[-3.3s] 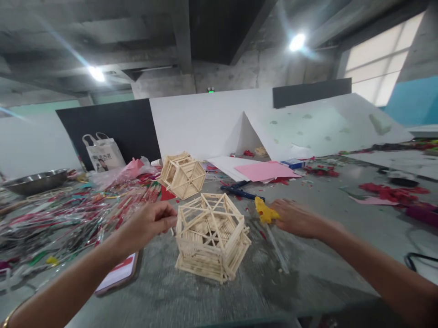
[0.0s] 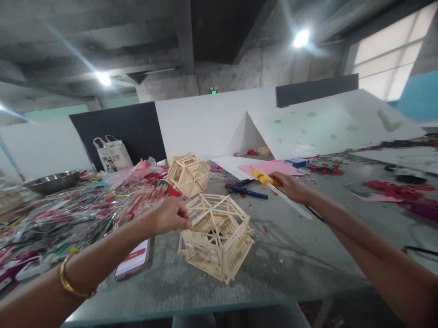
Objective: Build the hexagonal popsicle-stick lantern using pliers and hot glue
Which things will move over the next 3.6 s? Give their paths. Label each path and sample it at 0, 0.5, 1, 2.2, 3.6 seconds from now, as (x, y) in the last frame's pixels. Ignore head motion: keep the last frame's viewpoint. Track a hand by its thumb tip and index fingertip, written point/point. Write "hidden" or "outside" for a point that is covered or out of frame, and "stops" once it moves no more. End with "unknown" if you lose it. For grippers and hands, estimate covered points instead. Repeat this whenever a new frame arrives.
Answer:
yellow hot glue gun: (263, 178) (263, 179) (260, 185) (257, 187) (258, 189)
right hand: (268, 187)/(266, 183) (261, 189)/(263, 189) (256, 193)/(257, 189) (255, 196)/(256, 189) (257, 196)/(254, 189)

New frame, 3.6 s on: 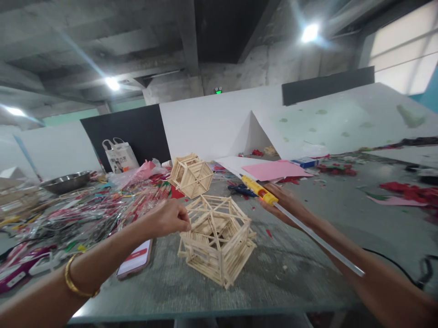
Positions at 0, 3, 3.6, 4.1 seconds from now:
yellow hot glue gun: (260, 190) (263, 206) stops
smaller hexagonal stick lantern: (191, 176) (183, 170) stops
short wooden stick: (190, 228) (163, 178) stops
left hand: (189, 228)/(186, 231) (171, 184)/(170, 186) (174, 181)/(174, 183) (176, 181)/(176, 184)
right hand: (259, 198)/(256, 190) (193, 151)/(200, 158) (191, 160)/(195, 163) (201, 159)/(202, 163)

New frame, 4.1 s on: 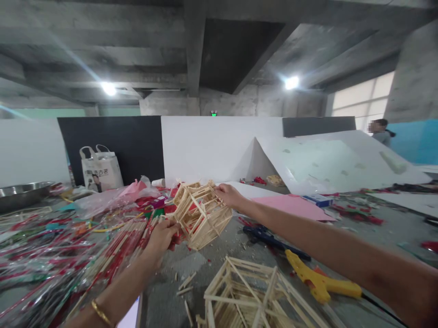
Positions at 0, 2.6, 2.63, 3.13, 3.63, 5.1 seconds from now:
smaller hexagonal stick lantern: (202, 214) (204, 211) (204, 212) (204, 212) (204, 215) (222, 225)
short wooden stick: (166, 218) hidden hidden hidden hidden outside
left hand: (181, 224)/(180, 230) (178, 228)/(179, 230) (178, 228)/(178, 230) (189, 220)/(187, 223) (196, 209)/(194, 213) outside
right hand: (215, 193)/(215, 197) (222, 199)/(220, 200) (222, 199)/(220, 200) (217, 195)/(217, 198) unknown

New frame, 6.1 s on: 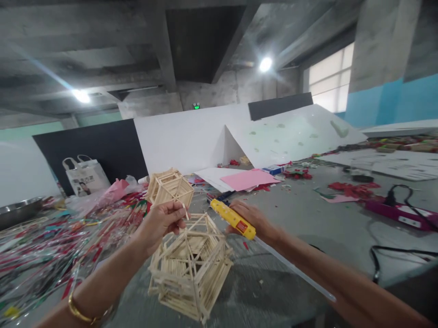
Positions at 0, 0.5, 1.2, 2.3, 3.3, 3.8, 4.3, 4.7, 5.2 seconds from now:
yellow hot glue gun: (233, 219) (235, 231) (235, 233) (236, 234) (235, 238) (236, 200) (231, 210) stops
short wooden stick: (185, 212) (193, 214) (199, 212) (195, 210) (191, 206) (160, 224) (156, 250) (157, 252) (157, 254)
left hand: (190, 211)/(187, 215) (197, 212)/(194, 215) (205, 215)/(199, 215) (199, 209)/(193, 212) (194, 204)/(188, 208) (164, 221)/(159, 222) (155, 251)/(156, 250) (155, 253)/(156, 254) (154, 254)/(155, 256)
right hand: (225, 232)/(230, 219) (225, 247)/(229, 228) (225, 246)/(232, 231) (225, 247)/(232, 232) (225, 244)/(233, 235) (232, 203)/(241, 201) (228, 216)/(236, 212) (228, 217)/(238, 215) (228, 218)/(237, 218)

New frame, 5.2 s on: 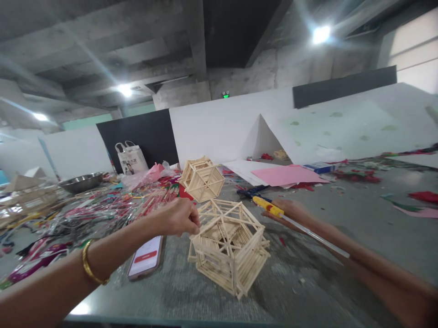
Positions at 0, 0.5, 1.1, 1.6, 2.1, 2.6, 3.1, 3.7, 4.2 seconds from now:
left hand: (196, 231)/(196, 233) (197, 232)/(196, 235) (196, 233)/(195, 235) (199, 231)/(197, 233) (200, 217)/(195, 222) (197, 229)/(192, 235) (198, 229)/(192, 235) (198, 229)/(191, 235) (196, 221)/(187, 231)

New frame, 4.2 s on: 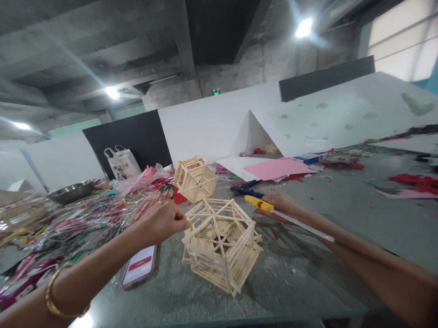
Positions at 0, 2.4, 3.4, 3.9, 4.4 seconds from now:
yellow hot glue gun: (259, 204) (260, 204) (271, 210) stops

